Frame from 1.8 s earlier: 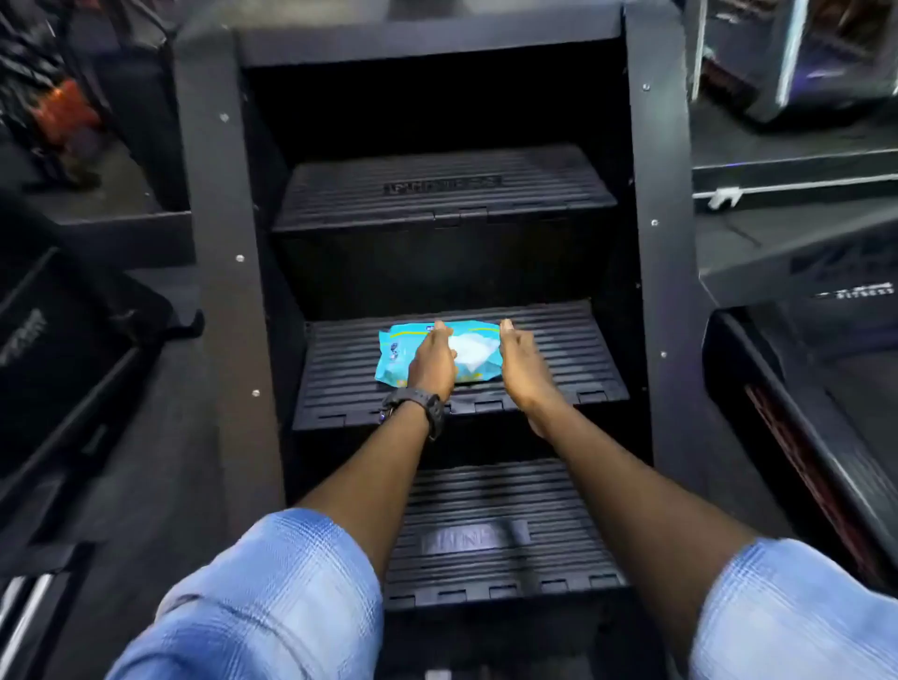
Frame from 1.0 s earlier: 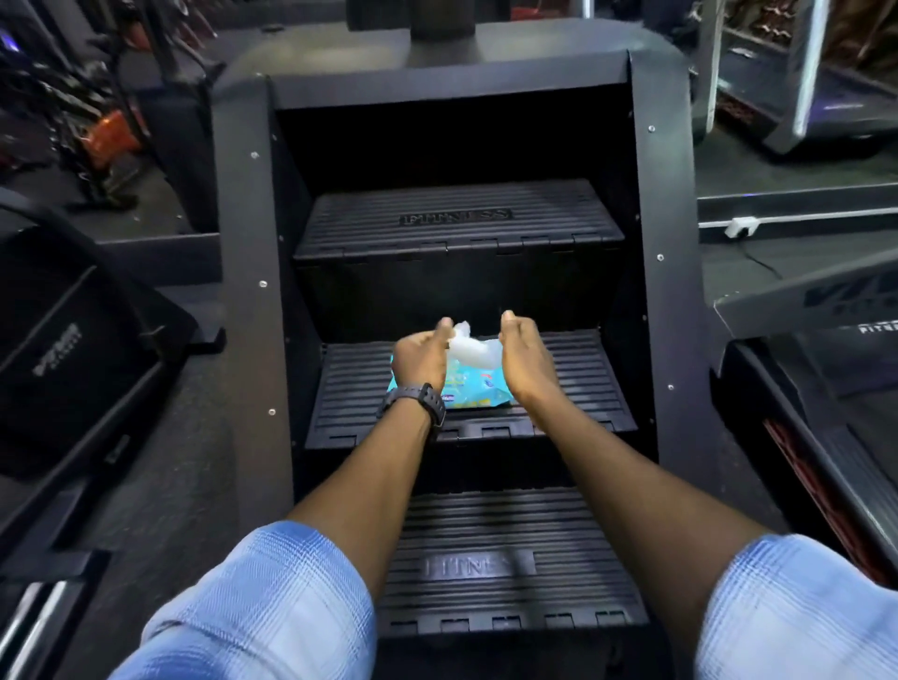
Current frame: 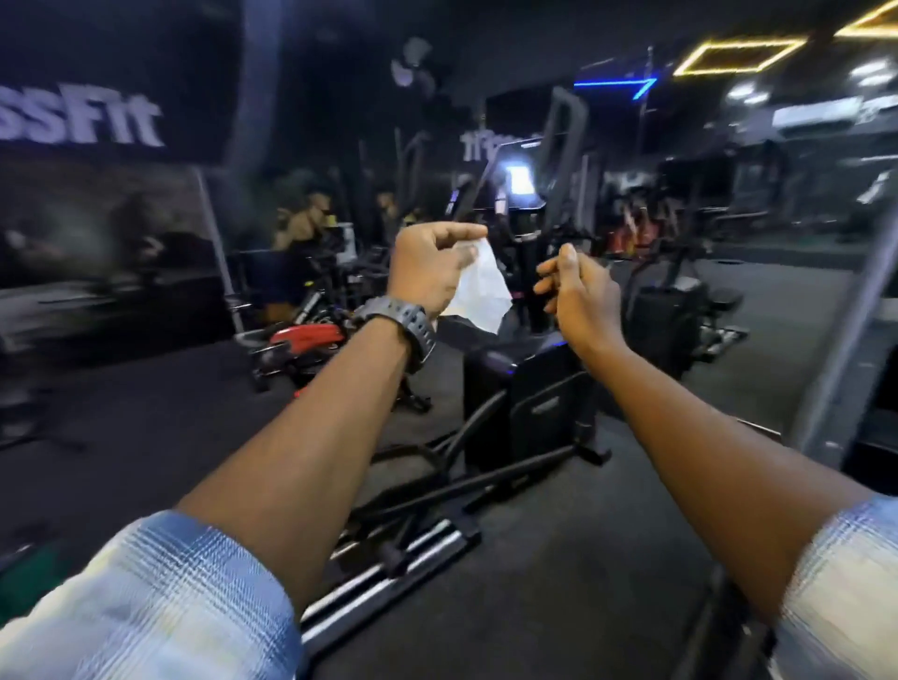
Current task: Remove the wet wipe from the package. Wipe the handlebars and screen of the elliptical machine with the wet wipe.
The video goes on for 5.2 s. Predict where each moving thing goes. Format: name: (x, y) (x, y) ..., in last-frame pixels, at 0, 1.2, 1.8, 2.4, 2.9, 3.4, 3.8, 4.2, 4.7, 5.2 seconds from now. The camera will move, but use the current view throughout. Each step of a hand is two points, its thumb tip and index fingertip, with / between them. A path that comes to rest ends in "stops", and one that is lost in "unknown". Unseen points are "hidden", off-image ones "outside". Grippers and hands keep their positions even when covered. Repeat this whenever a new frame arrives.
white wet wipe: (478, 287) (429, 235) (485, 198) (506, 173) (506, 174) (509, 187) (512, 175) (513, 185) (511, 179) (515, 197)
left hand: (472, 254)/(483, 234) (426, 225)/(426, 218) (479, 199)/(483, 182) (512, 184)/(510, 170) (511, 187)/(518, 179) (509, 202)/(517, 199) (509, 189)/(516, 188) (505, 196)/(511, 198) (505, 186)/(514, 182) (503, 209)/(513, 203)
right hand: (568, 247)/(540, 279) (467, 218)/(458, 234) (507, 199)/(499, 210) (512, 205)/(510, 209) (513, 203)/(507, 215) (521, 200)/(510, 211) (526, 195)/(513, 218) (522, 195)/(511, 220) (513, 181)/(510, 204) (519, 182)/(514, 200)

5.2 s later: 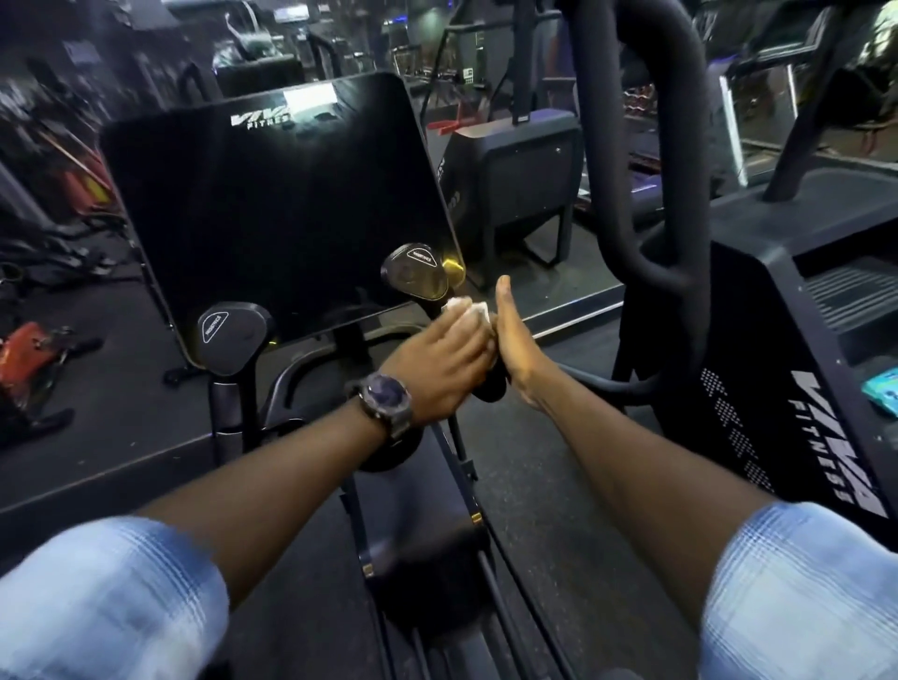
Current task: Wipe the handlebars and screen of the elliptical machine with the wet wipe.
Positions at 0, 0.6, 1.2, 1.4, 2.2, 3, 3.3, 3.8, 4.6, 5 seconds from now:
white wet wipe: (473, 311) (455, 297) (441, 312) (467, 358) (476, 357) (480, 329) (434, 305) (468, 278) (464, 352) (462, 380)
left hand: (470, 361)/(480, 329) (451, 337)/(468, 296) (468, 306)/(420, 297) (492, 346)/(451, 337) (523, 361)/(499, 350) (423, 315)/(486, 314) (461, 318)/(414, 305) (464, 352)/(488, 315) (522, 425)/(493, 392) (493, 404)/(486, 397)
right hand: (500, 276)/(446, 316) (495, 261)/(435, 319) (493, 242)/(438, 307) (488, 245)/(439, 310) (486, 251)/(457, 281) (476, 252)/(452, 288) (524, 249)/(476, 299) (546, 276)/(493, 321) (596, 330)/(549, 361) (570, 332)/(528, 363)

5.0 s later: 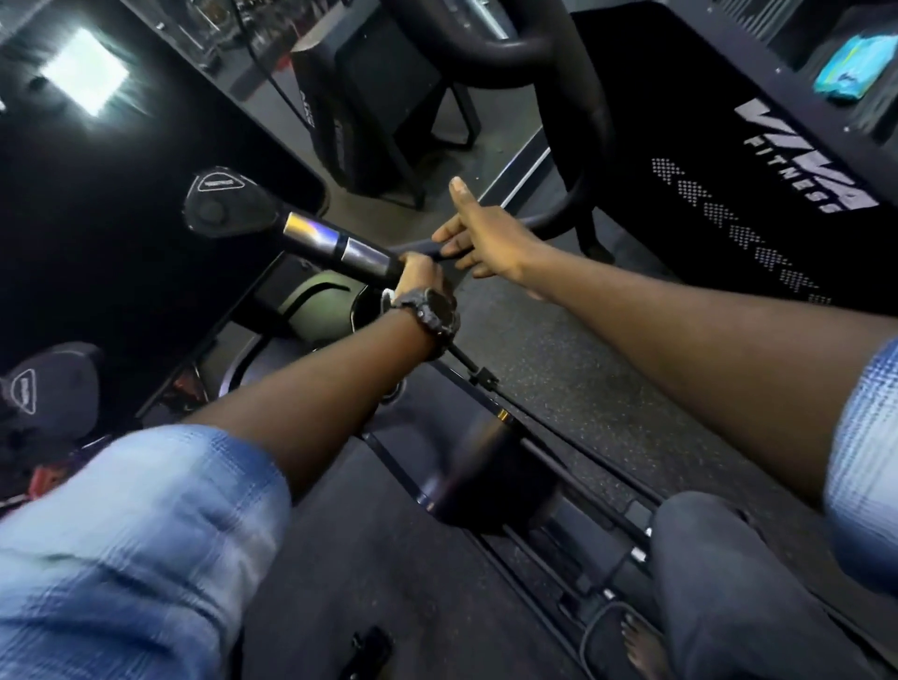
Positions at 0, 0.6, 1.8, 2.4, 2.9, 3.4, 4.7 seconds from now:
white wet wipe: (389, 299) hidden hidden (204, 237) (267, 178) (310, 197) hidden
left hand: (431, 305)/(424, 303) (417, 296)/(408, 274) (394, 289)/(404, 272) (206, 221)/(188, 203) (282, 242)/(267, 176) (317, 262)/(299, 195) outside
right hand: (454, 181)/(436, 242) (434, 211)/(405, 256) (416, 211)/(404, 253) (335, 164)/(335, 217) (321, 168)/(327, 220) (295, 164)/(316, 223) outside

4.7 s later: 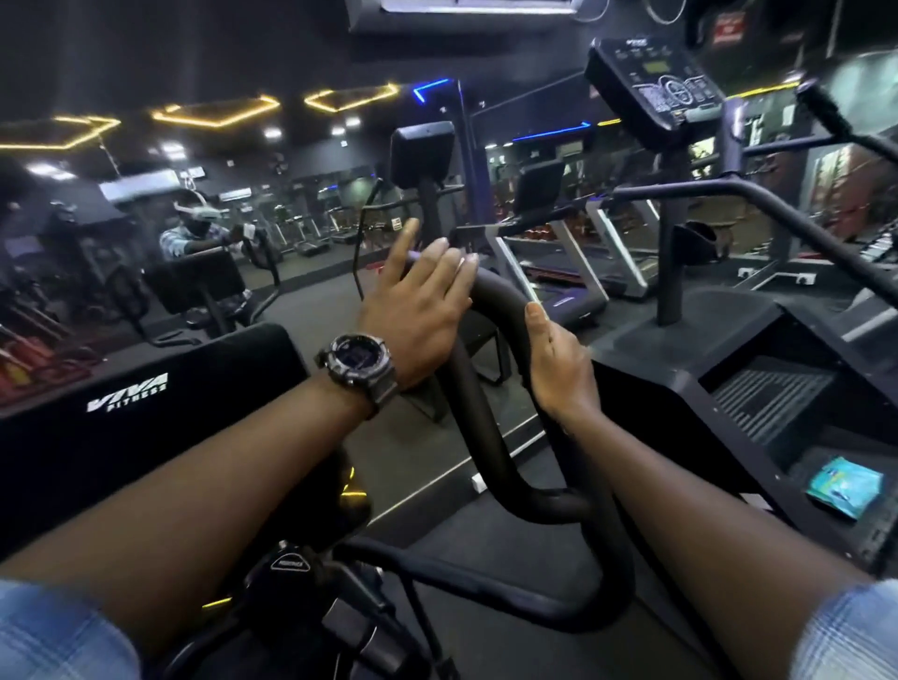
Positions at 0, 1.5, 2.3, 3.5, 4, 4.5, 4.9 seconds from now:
white wet wipe: hidden (475, 364) (458, 339) (431, 390) (499, 409) (585, 501) (571, 534)
left hand: (453, 294)/(461, 256) (461, 386)/(442, 337) (470, 332)/(415, 321) (438, 367)/(496, 388) (488, 409)/(436, 370) (571, 495)/(549, 496) (562, 517)/(556, 483)
right hand: (533, 303)/(523, 343) (534, 301)/(523, 338) (501, 325)/(525, 346) (498, 324)/(519, 339) (503, 317)/(520, 339) (571, 387)/(542, 422) (607, 446)/(577, 484)

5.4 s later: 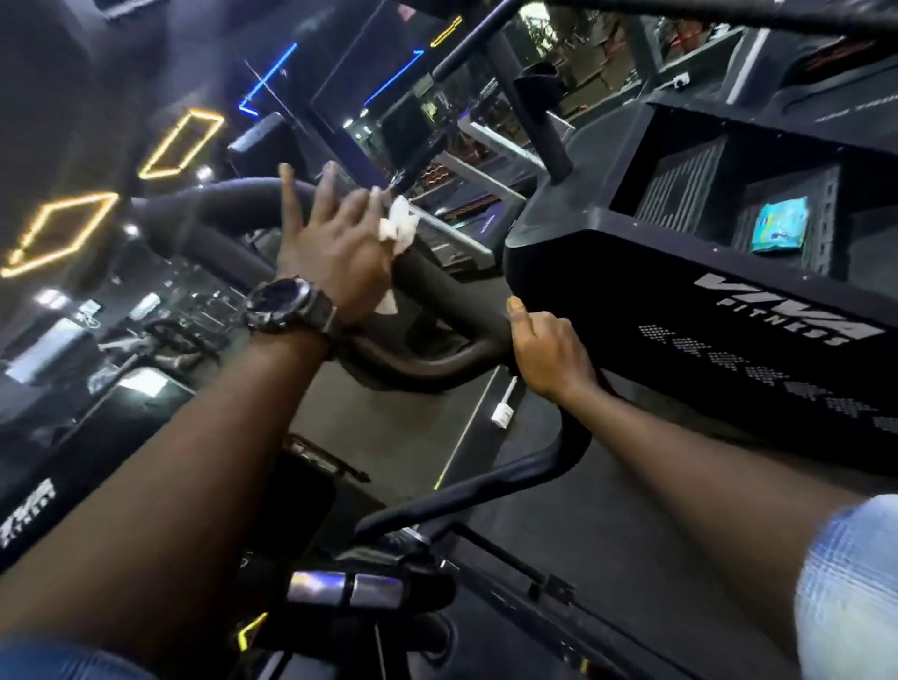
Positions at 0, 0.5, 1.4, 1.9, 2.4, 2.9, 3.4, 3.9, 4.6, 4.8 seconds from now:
white wet wipe: (398, 231) (420, 263) (407, 259) (305, 199) (177, 202) (331, 185) (284, 209) (237, 230) (363, 263) (436, 321)
left hand: (381, 241)/(372, 198) (415, 248)/(400, 245) (404, 232)/(404, 222) (288, 180)/(274, 202) (168, 174)/(164, 221) (326, 194)/(311, 201) (277, 209)/(288, 148) (219, 227)/(226, 212) (359, 253)/(348, 252) (425, 314)/(422, 307)
right hand: (514, 297)/(514, 343) (521, 300)/(519, 336) (516, 298)/(516, 343) (515, 304)/(518, 345) (516, 303)/(521, 353) (515, 303)/(520, 354) (513, 304)/(519, 350) (517, 303)/(526, 341) (523, 297)/(522, 333) (446, 267)/(452, 295)

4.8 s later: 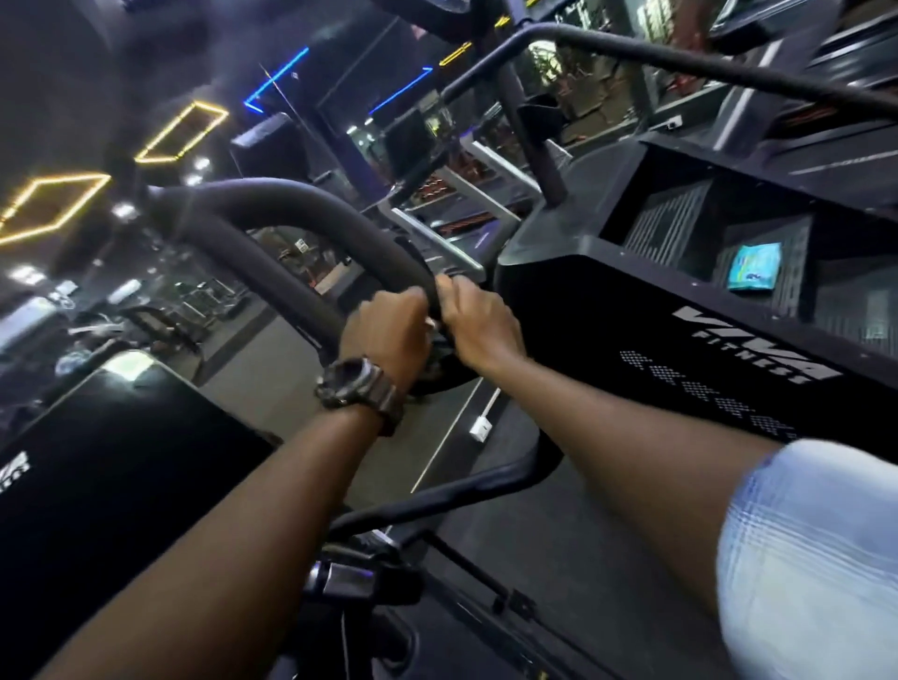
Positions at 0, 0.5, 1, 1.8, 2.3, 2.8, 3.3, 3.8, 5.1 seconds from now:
white wet wipe: (429, 325) (477, 338) (527, 351) (568, 423) (557, 437) (547, 409) (536, 422) hidden (571, 441)
left hand: (419, 317)/(417, 310) (452, 338)/(456, 330) (515, 366)/(526, 365) (556, 420)/(561, 414) (550, 442)/(547, 433) (544, 401)/(546, 391) (513, 418)/(514, 409) (533, 417)/(554, 418) (588, 431)/(560, 428)
right hand: (443, 276)/(446, 303) (460, 276)/(440, 301) (521, 339)/(507, 375) (542, 330)/(512, 380) (535, 338)/(510, 392) (535, 339)/(524, 365) (530, 345)/(518, 384) (506, 328)/(502, 360) (519, 343)/(521, 357)

